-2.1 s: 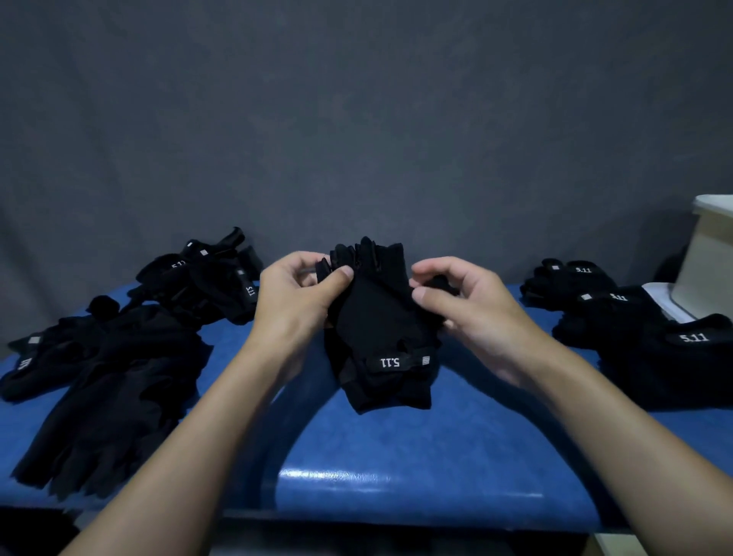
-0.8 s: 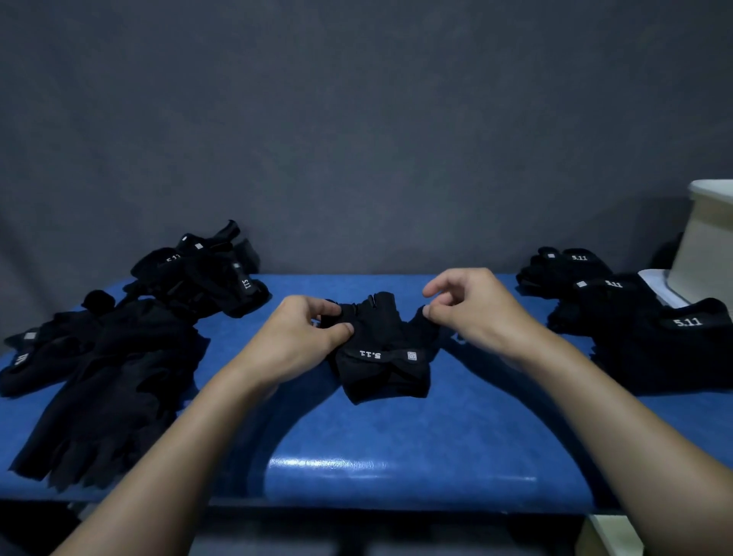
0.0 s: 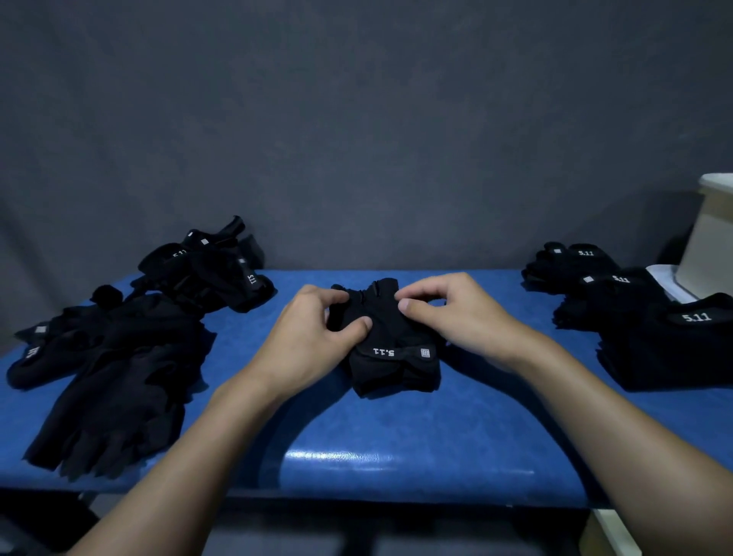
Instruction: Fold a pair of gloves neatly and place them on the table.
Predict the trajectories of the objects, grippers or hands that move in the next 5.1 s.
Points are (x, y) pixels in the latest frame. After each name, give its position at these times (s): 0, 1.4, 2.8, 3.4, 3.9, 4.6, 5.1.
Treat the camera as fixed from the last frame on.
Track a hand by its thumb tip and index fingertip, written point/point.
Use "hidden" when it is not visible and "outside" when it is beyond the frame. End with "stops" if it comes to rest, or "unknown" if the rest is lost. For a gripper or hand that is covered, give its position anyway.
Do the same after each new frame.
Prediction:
pair of black fingerless gloves: (387, 338) (387, 341) (379, 341) (381, 339) (379, 343) (376, 339) (370, 339)
left hand: (367, 315)/(345, 289) (376, 361)/(364, 316) (362, 378)/(375, 318) (361, 376)/(372, 314) (347, 329)/(346, 331) (353, 333)/(351, 305) (344, 328)/(332, 317)
right hand: (397, 303)/(388, 302) (401, 353)/(388, 317) (410, 385)/(394, 346) (414, 344)/(397, 313) (406, 361)/(393, 326) (392, 319)/(394, 316) (388, 332)/(383, 310)

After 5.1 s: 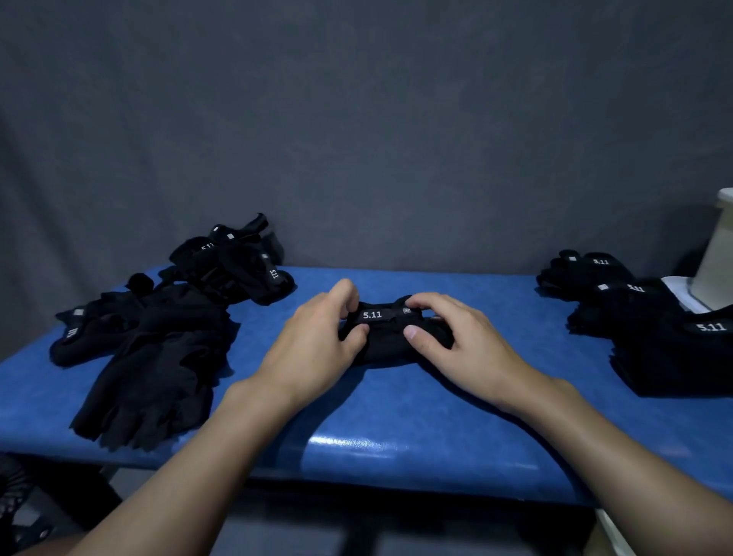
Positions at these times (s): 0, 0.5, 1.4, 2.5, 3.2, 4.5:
pair of black fingerless gloves: (389, 335) (389, 335) (645, 434) outside outside hidden
black fingerless glove: (145, 386) (145, 386) (145, 386) hidden hidden (158, 375)
left hand: (364, 323)/(353, 312) (374, 346)/(359, 318) (623, 457)/(602, 400) outside/(721, 364) (725, 405)/(688, 332) (186, 325)/(188, 304)
right hand: (407, 328)/(402, 307) (399, 342)/(398, 304) (669, 482)/(662, 395) outside outside (204, 333)/(208, 314)

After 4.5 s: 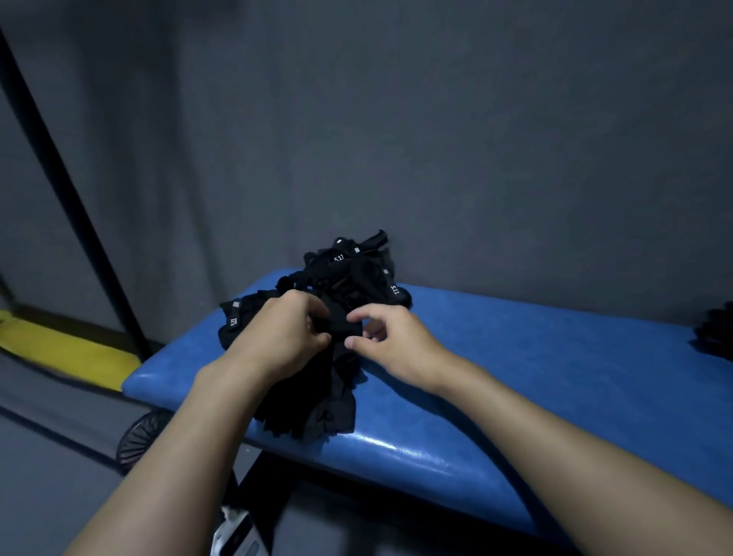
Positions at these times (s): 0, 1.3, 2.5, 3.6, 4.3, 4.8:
black fingerless glove: (315, 373) (591, 349) (595, 375) (604, 382) (603, 389) (556, 378)
left hand: (330, 330)/(330, 310) (543, 308)/(540, 313) (545, 362)/(506, 349) (559, 399)/(524, 340) (475, 338)/(455, 302) (339, 326)/(337, 286)
right hand: (343, 339)/(345, 321) (574, 321)/(578, 294) (563, 387)/(556, 362) (571, 408)/(563, 338) (520, 367)/(510, 320) (367, 354)/(364, 326)

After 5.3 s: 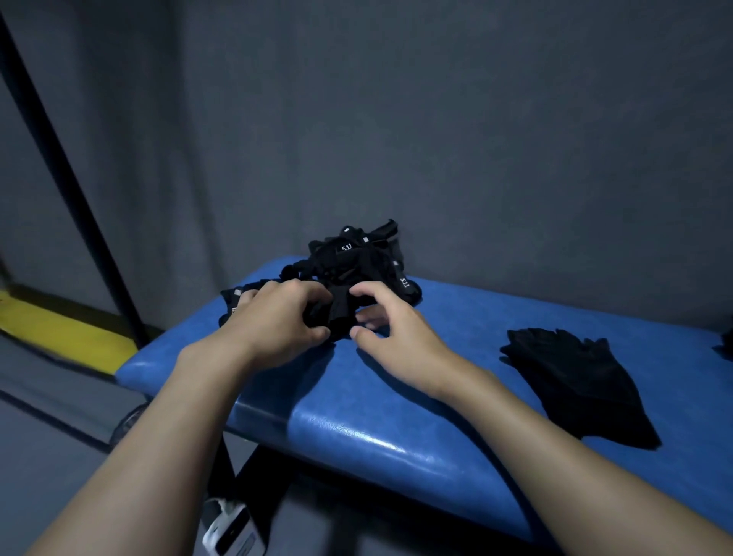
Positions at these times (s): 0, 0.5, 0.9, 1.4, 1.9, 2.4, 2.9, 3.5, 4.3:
black fingerless glove: (582, 384) (582, 384) (582, 384) (582, 384) (582, 384) (582, 384) (626, 420) (555, 374) (506, 333)
black fingerless glove: (336, 314) (341, 314) (362, 297) (415, 324) (458, 328) (559, 317) (588, 361) (627, 396) (630, 362)
left hand: (329, 327)/(333, 296) (333, 320)/(338, 292) (337, 321)/(332, 279) (383, 304)/(388, 292) (444, 263)/(443, 273) (496, 286)/(498, 257) (546, 369)/(547, 336) (486, 322)/(499, 323) (552, 370)/(530, 343)
right hand: (349, 330)/(346, 293) (355, 328)/(345, 294) (384, 292)/(383, 261) (444, 278)/(444, 271) (491, 312)/(487, 274) (597, 274)/(597, 274) (631, 345)/(644, 329) (666, 371)/(662, 347) (621, 375)/(621, 342)

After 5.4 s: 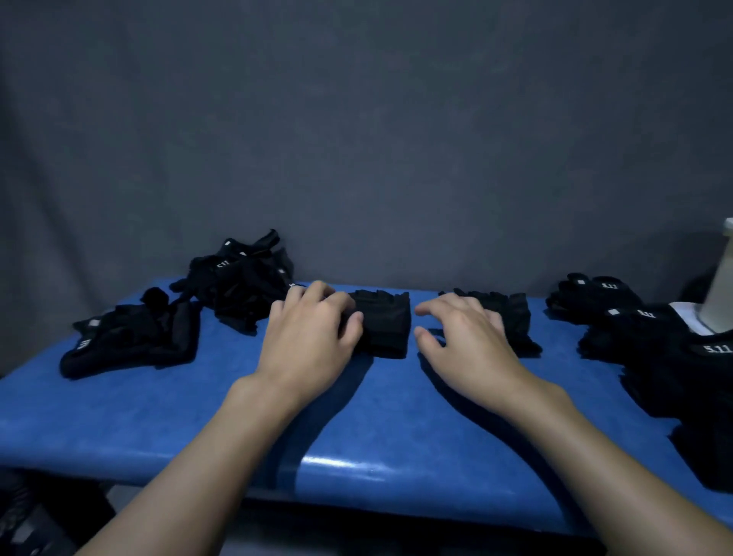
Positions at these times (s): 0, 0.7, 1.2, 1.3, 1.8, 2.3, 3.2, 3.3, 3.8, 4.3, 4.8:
black fingerless glove: (273, 284) (273, 284) (271, 285) (272, 278) (326, 284) (399, 316) (400, 365) (402, 368) (456, 398) (453, 399) (448, 400)
left hand: (358, 309)/(353, 311) (214, 314)/(212, 285) (220, 296)/(215, 264) (223, 290)/(209, 252) (270, 267)/(269, 252) (329, 277)/(328, 259) (375, 337)/(380, 329) (383, 345)/(390, 336) (422, 374)/(437, 362) (463, 413)/(450, 378) (463, 431)/(447, 380)
right hand: (416, 321)/(413, 304) (249, 329)/(238, 297) (269, 303)/(265, 264) (273, 294)/(267, 255) (298, 314)/(308, 262) (408, 287)/(402, 316) (425, 332)/(454, 284) (422, 346)/(447, 290) (479, 376)/(483, 355) (473, 434)/(459, 365) (461, 441)/(445, 378)

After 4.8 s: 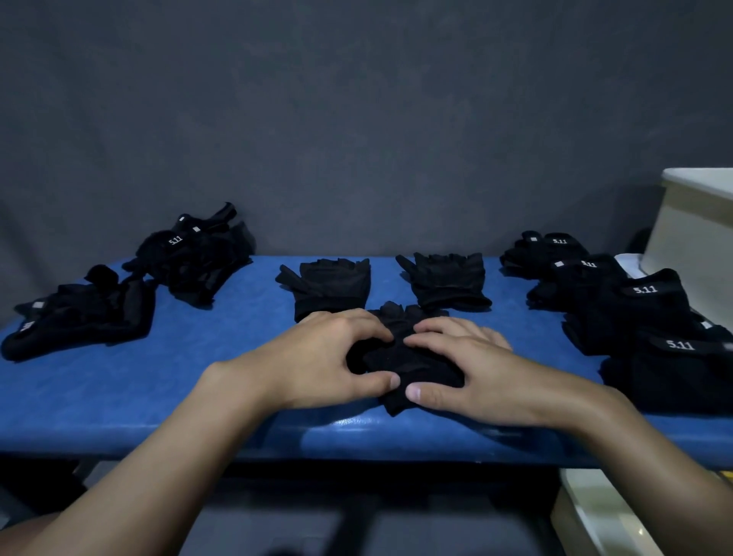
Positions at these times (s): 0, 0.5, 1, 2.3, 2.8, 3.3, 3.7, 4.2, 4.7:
black fingerless glove: (410, 359) (406, 353) (415, 348) (407, 376) stops
black fingerless glove: (174, 251) (174, 251) (174, 251) (174, 251) (174, 251) (174, 251) (174, 252) (182, 256) (215, 276)
left hand: (405, 378)/(398, 336) (389, 377)/(396, 319) (399, 394)/(398, 370) (300, 302)/(297, 283) (205, 310)/(179, 260) (193, 311)/(151, 262) (168, 281)/(132, 233) (159, 256)/(144, 230) (199, 267)/(192, 245)
right hand: (406, 389)/(396, 334) (416, 392)/(406, 330) (431, 389)/(409, 341) (352, 299)/(353, 300) (197, 288)/(204, 263) (187, 297)/(179, 263) (199, 284)/(193, 251) (202, 273)/(191, 244) (212, 250)/(225, 246)

